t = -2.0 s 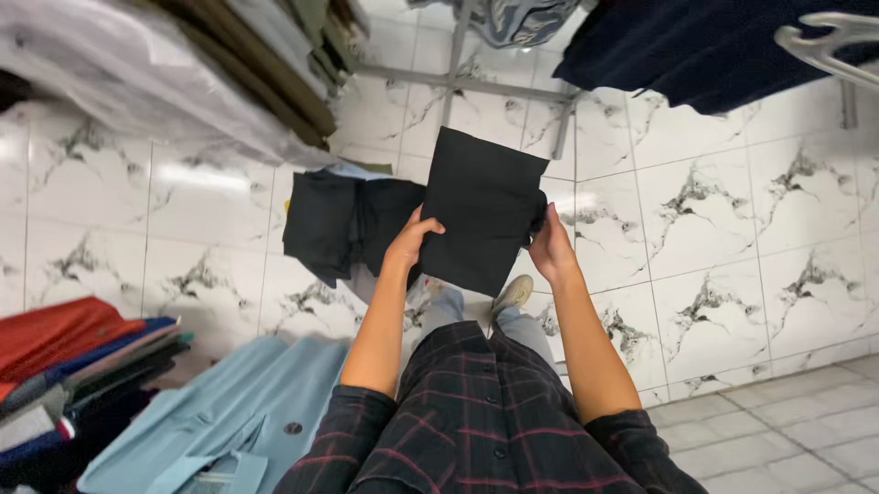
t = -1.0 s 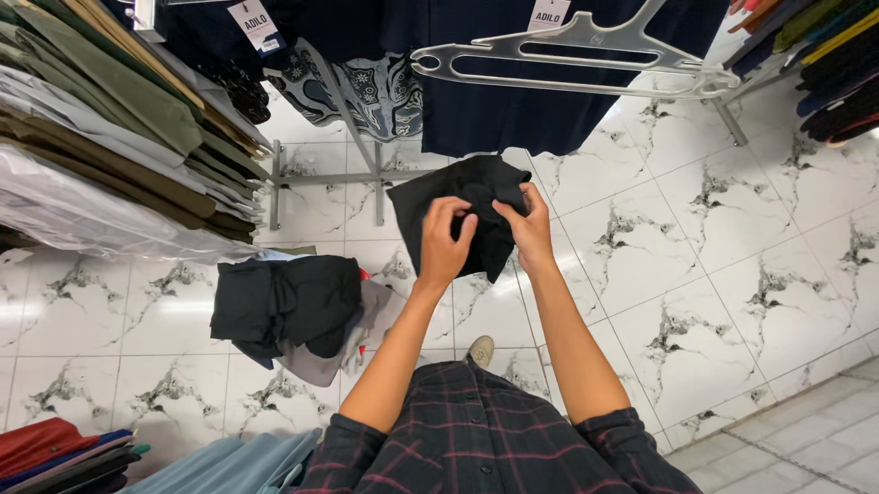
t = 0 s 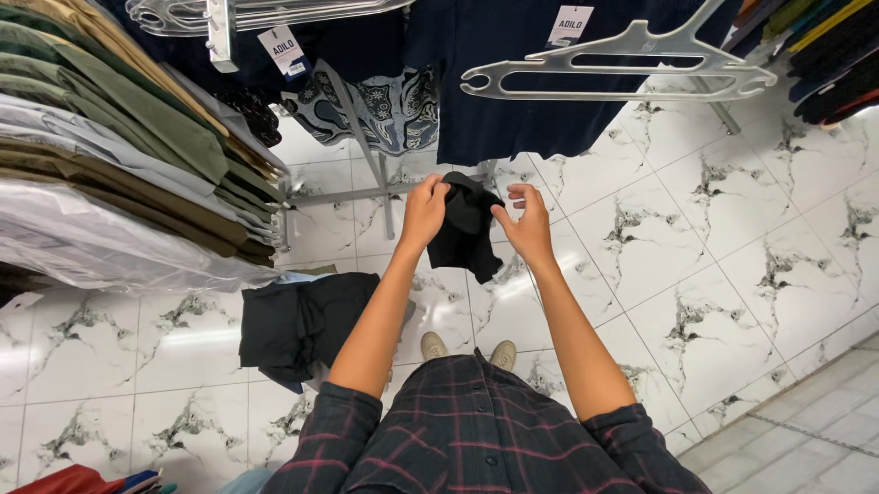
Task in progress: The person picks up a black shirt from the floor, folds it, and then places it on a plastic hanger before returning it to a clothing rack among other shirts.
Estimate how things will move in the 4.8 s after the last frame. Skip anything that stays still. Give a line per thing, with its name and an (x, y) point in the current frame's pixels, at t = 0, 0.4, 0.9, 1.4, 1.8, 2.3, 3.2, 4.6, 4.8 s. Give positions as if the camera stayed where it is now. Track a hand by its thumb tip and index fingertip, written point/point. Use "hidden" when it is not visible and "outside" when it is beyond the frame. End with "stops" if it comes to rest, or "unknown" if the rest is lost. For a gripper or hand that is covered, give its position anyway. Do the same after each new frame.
black short-sleeved collared shirt: (467, 226) (450, 244) (437, 226) (448, 210) (465, 189) (484, 190) (504, 195) (411, 196) (412, 199)
clear plastic hanger: (621, 65) (621, 65) (621, 65) (621, 65) (621, 65) (621, 65) (579, 49) (494, 151) (457, 161)
left hand: (443, 183)/(451, 184) (440, 181)/(444, 196) (424, 196)/(421, 183) (394, 171)/(389, 166) (436, 146)/(420, 138) (458, 111)/(456, 111) (486, 118)/(480, 133) (409, 119)/(402, 122) (423, 131)/(418, 129)
right hand: (493, 207)/(509, 189) (446, 203)/(460, 192) (463, 175)/(457, 174) (475, 153)/(474, 154) (532, 152)/(534, 151) (543, 168)/(546, 149) (693, 51)/(690, 52) (548, 174)/(546, 177) (503, 181)/(503, 184)

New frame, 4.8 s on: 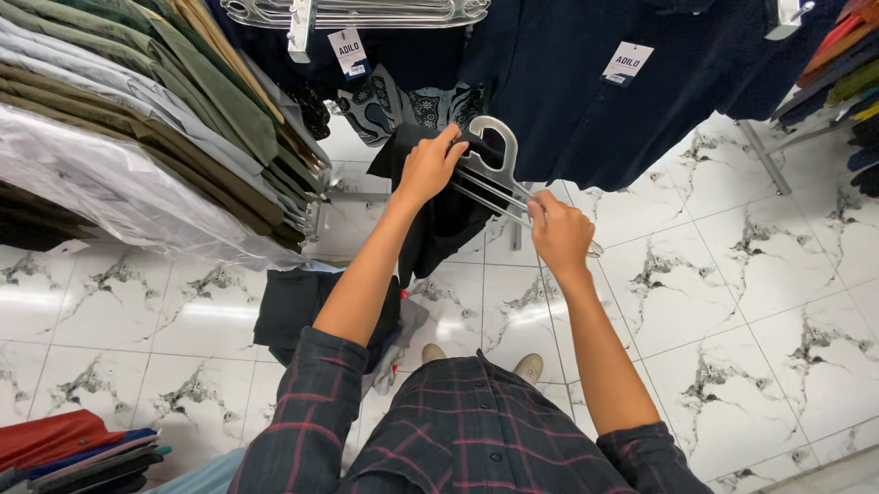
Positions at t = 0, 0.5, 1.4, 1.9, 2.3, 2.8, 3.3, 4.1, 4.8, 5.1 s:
black short-sleeved collared shirt: (442, 209) (427, 181) (435, 192) (447, 206) (454, 211) (485, 192) (501, 183) (503, 211) (511, 200) (550, 192)
clear plastic hanger: (492, 178) (486, 166) (495, 167) (504, 181) (498, 169) (530, 140) (552, 137) (530, 160) (551, 140) (580, 136)
left hand: (464, 145)/(459, 142) (463, 149)/(459, 152) (455, 141)/(464, 124) (466, 156)/(477, 137) (448, 148)/(467, 128) (477, 120)/(481, 120) (494, 113)/(511, 103) (485, 141)/(496, 135) (500, 138)/(506, 133) (530, 139)/(534, 135)
right hand: (534, 204)/(534, 207) (500, 198)/(494, 199) (494, 224)/(515, 226) (507, 204)/(510, 201) (569, 191)/(578, 192) (615, 172)/(624, 173) (624, 182)/(634, 178) (617, 211)/(618, 202) (614, 175)/(617, 185) (542, 220)/(555, 212)

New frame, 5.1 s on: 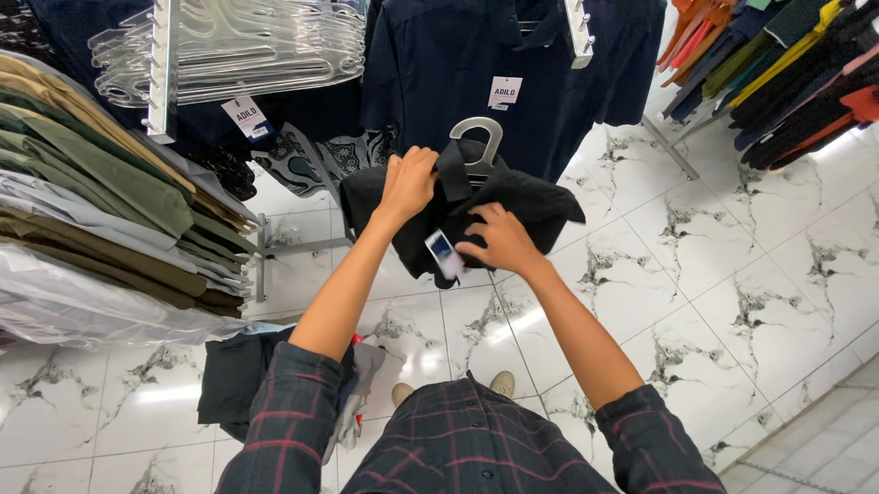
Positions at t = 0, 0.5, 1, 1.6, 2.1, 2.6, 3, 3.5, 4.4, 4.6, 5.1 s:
black short-sleeved collared shirt: (460, 217) (478, 211) (484, 222) (487, 223) (491, 234) (488, 236) (497, 219) (518, 173) (509, 143) stops
clear plastic hanger: (478, 162) (497, 162) (502, 157) (516, 154) (518, 165) (506, 166) (534, 136) (560, 72) (532, 57) stops
left hand: (433, 172)/(435, 167) (435, 162)/(443, 153) (431, 153)/(433, 151) (425, 137)/(408, 157) (415, 181)/(410, 179) (443, 181)/(438, 170) (460, 142)/(449, 136) (477, 74)/(469, 71) (440, 133)/(433, 116) (473, 178)/(472, 173) (479, 167)/(480, 159)
right hand: (457, 244)/(469, 234) (538, 182)/(539, 179) (546, 183)/(549, 164) (557, 179)/(558, 163) (559, 187)/(556, 179) (551, 183)/(546, 175) (578, 161)/(580, 142) (606, 103)/(608, 85) (588, 130)/(616, 109) (533, 180)/(537, 179) (495, 192)/(506, 166)

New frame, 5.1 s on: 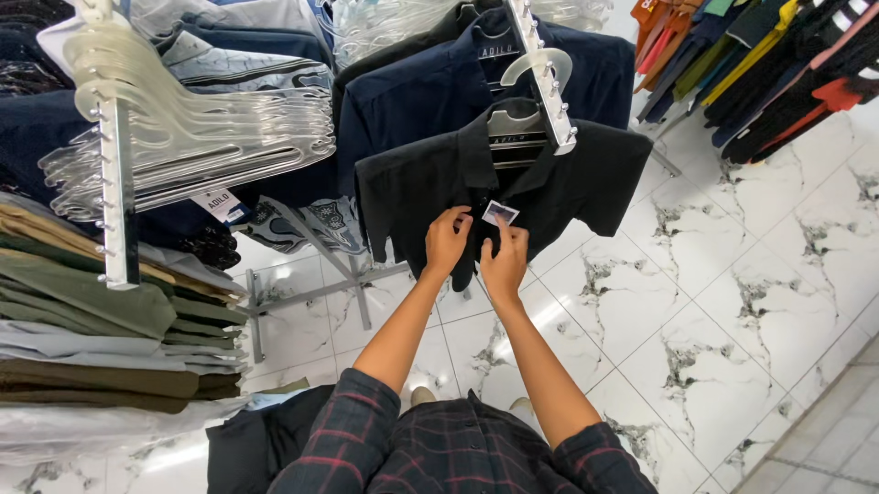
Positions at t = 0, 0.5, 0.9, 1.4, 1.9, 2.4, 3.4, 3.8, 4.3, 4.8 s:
left hand: (469, 216)/(469, 208) (491, 211)/(478, 203) (488, 209)/(483, 208) (468, 214)/(468, 207) (481, 208)/(471, 200) (476, 202)/(469, 202) (475, 210)/(476, 206) (478, 213)/(479, 210) (476, 213)/(476, 209) (483, 217)/(482, 210)
right hand: (488, 243)/(497, 216) (531, 236)/(541, 216) (572, 202)/(562, 196) (500, 243)/(499, 240) (477, 217)/(491, 211) (489, 209)/(492, 211) (482, 216)/(485, 216) stops

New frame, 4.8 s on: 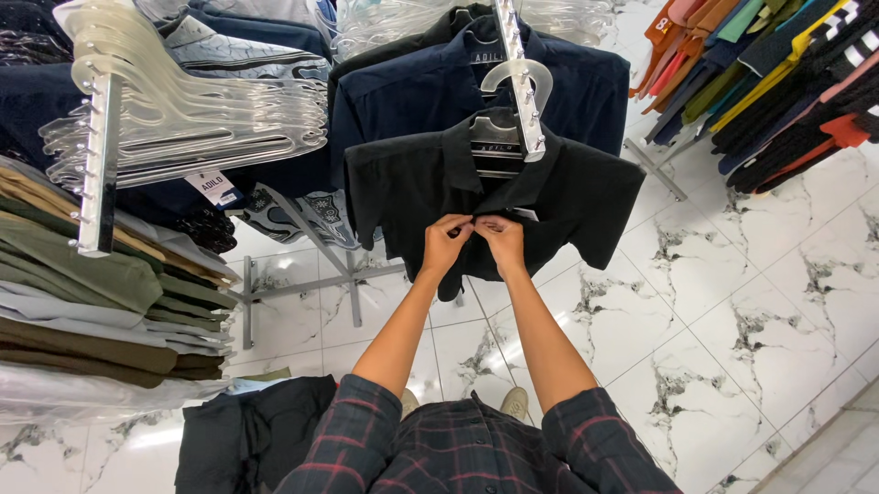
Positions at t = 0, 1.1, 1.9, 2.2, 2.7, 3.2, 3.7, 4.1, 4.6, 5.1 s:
left hand: (472, 223)/(472, 216) (468, 223)/(469, 219) (475, 221)/(476, 219) (472, 225)/(462, 214) (471, 228)/(457, 219) (473, 214)/(469, 214) (478, 203)/(473, 203) (475, 193)/(468, 196) (481, 203)/(477, 202) (478, 201)/(479, 198)
right hand: (471, 222)/(475, 217) (474, 226)/(475, 222) (484, 225)/(481, 226) (484, 227)/(481, 222) (478, 229)/(481, 226) (483, 221)/(496, 217) (492, 205)/(493, 204) (494, 207)/(494, 205) (489, 206)/(494, 199) (486, 208)/(487, 203)

